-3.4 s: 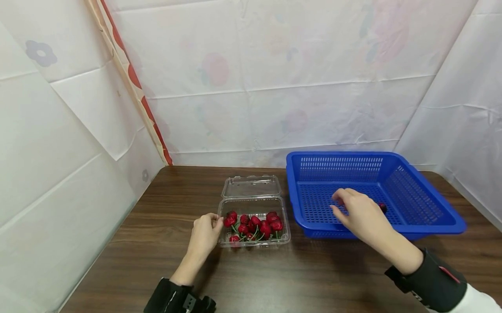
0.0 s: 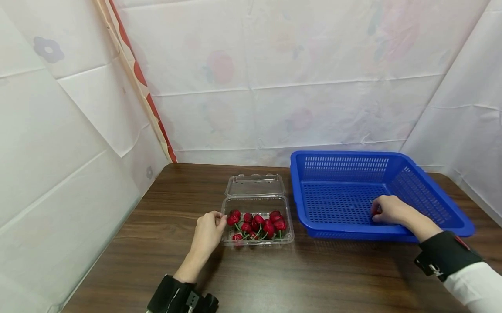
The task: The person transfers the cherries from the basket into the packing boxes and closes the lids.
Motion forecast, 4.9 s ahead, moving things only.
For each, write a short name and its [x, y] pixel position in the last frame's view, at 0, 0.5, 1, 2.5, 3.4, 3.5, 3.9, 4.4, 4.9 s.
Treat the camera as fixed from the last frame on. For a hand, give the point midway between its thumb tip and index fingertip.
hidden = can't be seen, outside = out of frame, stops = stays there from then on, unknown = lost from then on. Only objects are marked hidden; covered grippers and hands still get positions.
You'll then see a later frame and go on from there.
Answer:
pair of red cherries: [377, 209] [378, 203] [375, 197] [324, 196] [278, 207] [273, 210] [267, 213] [266, 215] [261, 217]
right hand: [368, 219] [367, 210] [365, 201] [312, 207] [267, 218] [263, 220] [257, 224] stops

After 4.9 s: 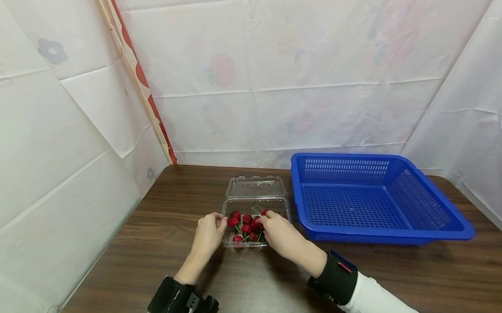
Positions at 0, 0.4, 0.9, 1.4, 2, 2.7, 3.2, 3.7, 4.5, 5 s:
clear plastic clamshell box: [257, 221] [258, 220] [257, 221] [257, 221] [250, 228] [248, 235] stops
left hand: [218, 221] [218, 221] [218, 221] [218, 221] [210, 228] [208, 237] [208, 231] [210, 206] [214, 201] [214, 197]
right hand: [255, 228] [254, 229] [256, 230] [259, 231] [277, 244] [277, 254] stops

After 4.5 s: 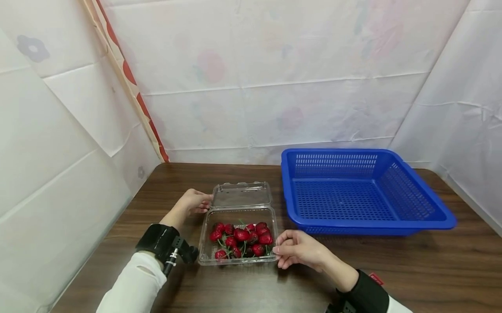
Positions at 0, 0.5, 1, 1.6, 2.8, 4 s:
left hand: [204, 198] [205, 195] [199, 193] [196, 197] [190, 213] [203, 210]
right hand: [268, 250] [269, 250] [268, 250] [268, 249] [271, 217] [264, 241]

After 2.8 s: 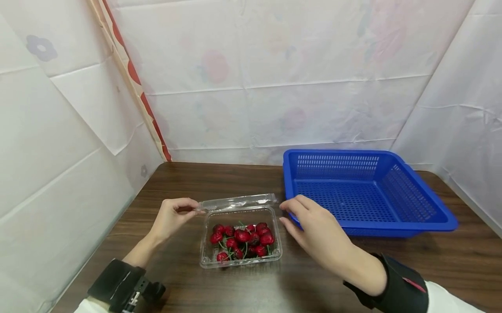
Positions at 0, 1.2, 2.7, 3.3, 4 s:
left hand: [192, 212] [206, 209] [235, 238] unknown
right hand: [274, 216] [266, 240] [276, 252] [273, 247] [271, 249]

